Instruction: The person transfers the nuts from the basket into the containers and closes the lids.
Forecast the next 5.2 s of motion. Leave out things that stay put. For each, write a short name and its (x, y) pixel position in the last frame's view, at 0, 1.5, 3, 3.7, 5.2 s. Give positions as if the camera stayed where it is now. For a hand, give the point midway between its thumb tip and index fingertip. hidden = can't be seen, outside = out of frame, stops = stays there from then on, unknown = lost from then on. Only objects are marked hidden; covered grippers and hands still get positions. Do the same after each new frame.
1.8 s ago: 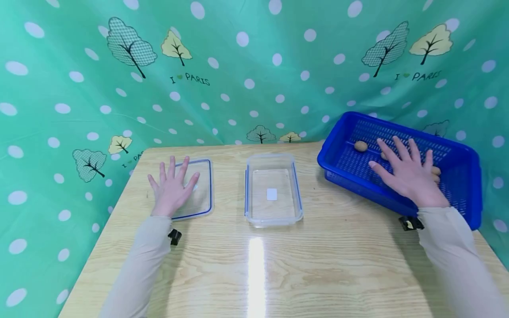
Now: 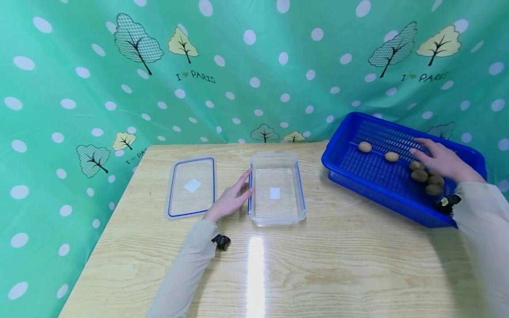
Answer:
brown walnut: (419, 176) (405, 176) (377, 151) (334, 149) (265, 158)
right hand: (415, 144) (407, 175) (379, 148) (335, 147) (262, 157)

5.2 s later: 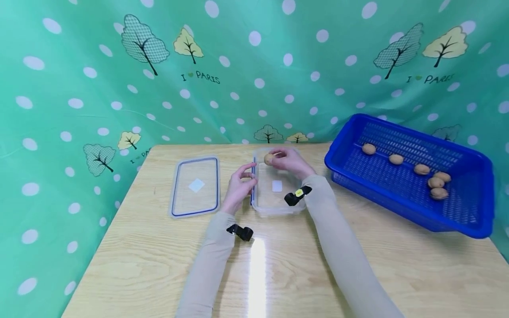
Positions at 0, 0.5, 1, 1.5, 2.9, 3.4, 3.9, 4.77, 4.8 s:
right hand: (266, 157) (268, 155) (272, 153) (290, 152) (358, 165) (388, 153) (406, 150) (440, 158) (441, 159)

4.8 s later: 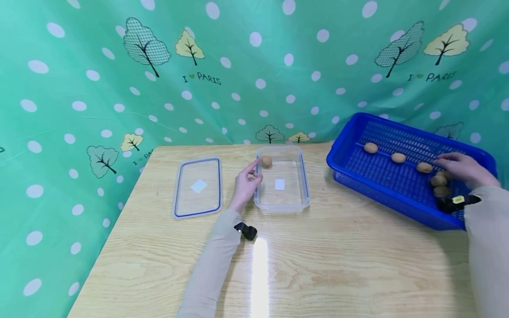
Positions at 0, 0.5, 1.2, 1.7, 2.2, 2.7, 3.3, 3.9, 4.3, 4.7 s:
brown walnut: (445, 176) hidden hidden hidden (419, 173) (421, 168) (416, 161) (412, 151) (391, 143) (378, 139)
brown walnut: (438, 180) (438, 180) (420, 174) (385, 175) (385, 175) hidden hidden hidden hidden hidden
right hand: (444, 157) (435, 167) (427, 171) (421, 170) (411, 177) (415, 170) (415, 159) (411, 148) (392, 140) (377, 136)

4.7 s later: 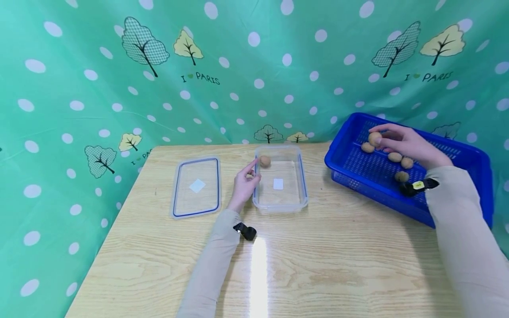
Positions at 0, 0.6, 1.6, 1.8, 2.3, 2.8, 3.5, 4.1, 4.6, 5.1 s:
brown walnut: (375, 139) (343, 142) (289, 150) (280, 152) (268, 152) (273, 153) (274, 155) (287, 172) stops
right hand: (374, 136) (341, 138) (286, 146) (276, 148) (265, 149) (270, 151) (272, 150) (275, 146) (287, 142) (313, 140)

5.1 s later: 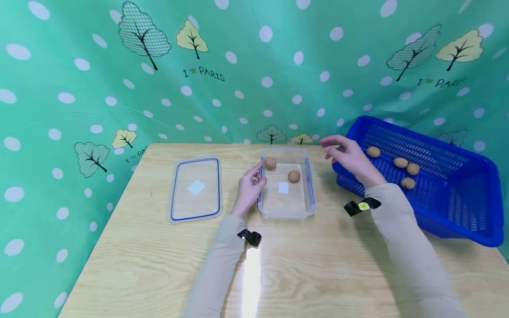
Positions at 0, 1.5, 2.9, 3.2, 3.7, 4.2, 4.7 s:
brown walnut: hidden hidden (362, 177) (361, 175) (360, 166) (357, 162) (348, 163)
right hand: (323, 144) (366, 174) (360, 179) (360, 175) (363, 163) (360, 158) (349, 159)

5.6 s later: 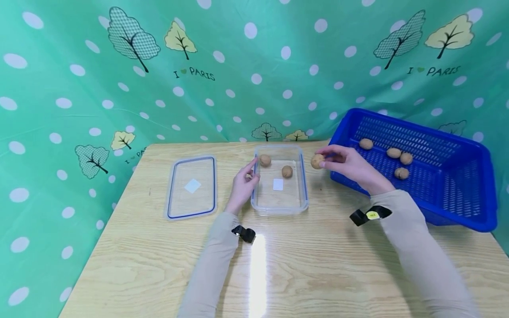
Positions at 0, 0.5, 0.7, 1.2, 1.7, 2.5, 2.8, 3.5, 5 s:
brown walnut: (317, 161) (304, 166) (298, 170) (295, 173) (263, 187) stops
right hand: (317, 158) (302, 163) (297, 167) (292, 171) (294, 167) (317, 167) (339, 159) (378, 150) (403, 158)

